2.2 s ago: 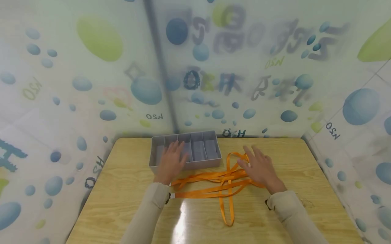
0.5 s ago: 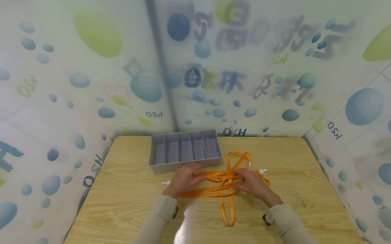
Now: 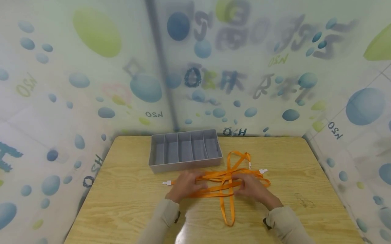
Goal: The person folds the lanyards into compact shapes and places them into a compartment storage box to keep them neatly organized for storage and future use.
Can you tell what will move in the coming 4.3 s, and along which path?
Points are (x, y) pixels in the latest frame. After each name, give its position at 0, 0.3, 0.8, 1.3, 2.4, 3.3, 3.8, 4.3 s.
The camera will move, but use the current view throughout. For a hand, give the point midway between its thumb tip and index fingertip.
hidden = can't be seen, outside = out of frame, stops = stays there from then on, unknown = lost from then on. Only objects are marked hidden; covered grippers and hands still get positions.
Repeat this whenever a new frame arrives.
orange lanyard with white clip: (218, 192) (218, 192) (220, 191) (220, 191) (220, 194) (220, 193) (221, 188) (223, 183)
left hand: (204, 182) (206, 188) (207, 191) (207, 194) (207, 196) (207, 197) (212, 194) (216, 190)

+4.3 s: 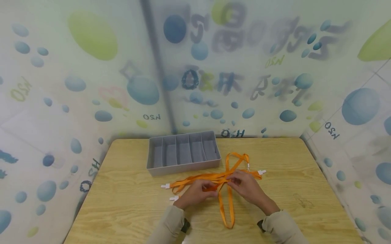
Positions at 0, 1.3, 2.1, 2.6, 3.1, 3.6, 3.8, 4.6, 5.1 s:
orange lanyard with white clip: (222, 184) (224, 178) (223, 173) (222, 171) (222, 170) (223, 171) stops
left hand: (215, 192) (216, 181) (217, 175) (219, 173) (220, 172) (222, 174) (223, 174) stops
right hand: (223, 183) (223, 175) (221, 172) (221, 171) (221, 170) (219, 172) (217, 174) (213, 180) (211, 186)

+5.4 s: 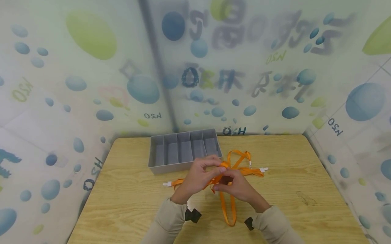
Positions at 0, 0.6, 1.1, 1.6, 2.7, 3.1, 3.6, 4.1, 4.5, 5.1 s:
left hand: (223, 170) (224, 171) (217, 163) (204, 154) (208, 163) (212, 168) (221, 175) (225, 180) (226, 181) (221, 183)
right hand: (210, 184) (209, 184) (209, 185) (210, 184) (215, 175) (216, 170) stops

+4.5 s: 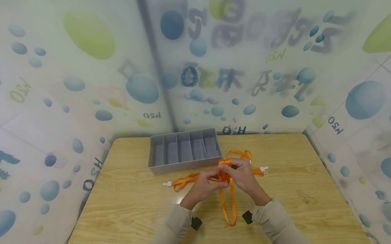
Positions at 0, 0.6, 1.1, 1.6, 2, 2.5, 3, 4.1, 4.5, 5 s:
orange lanyard with white clip: (224, 171) (224, 171) (224, 170) (223, 168) (222, 163) (220, 162) (219, 164) (220, 166) stops
left hand: (226, 181) (221, 182) (217, 180) (215, 178) (213, 174) (213, 172) (214, 169) (217, 171) (215, 171) (204, 165)
right hand: (216, 168) (218, 168) (221, 166) (223, 164) (224, 160) (220, 163) (213, 170) (219, 174) stops

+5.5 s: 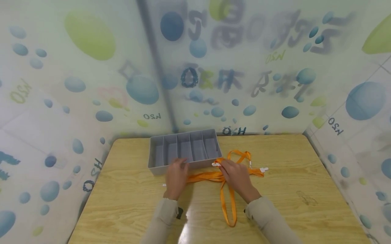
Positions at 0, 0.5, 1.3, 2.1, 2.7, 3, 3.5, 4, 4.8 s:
orange lanyard with white clip: (220, 162) (217, 155) (212, 152) (211, 150) (210, 152) (210, 152) stops
left hand: (185, 161) (182, 163) (182, 163) (183, 163) (183, 163) (182, 164) (183, 163) (183, 163) (194, 170)
right hand: (218, 168) (212, 159) (206, 154) (206, 154) (209, 152) (209, 152) (209, 146) (215, 149) (220, 172)

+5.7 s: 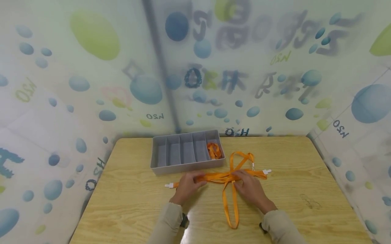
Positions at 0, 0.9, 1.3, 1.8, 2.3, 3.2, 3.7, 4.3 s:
left hand: (203, 179) (202, 181) (202, 182) (202, 182) (202, 182) (207, 183) (210, 180) (212, 178)

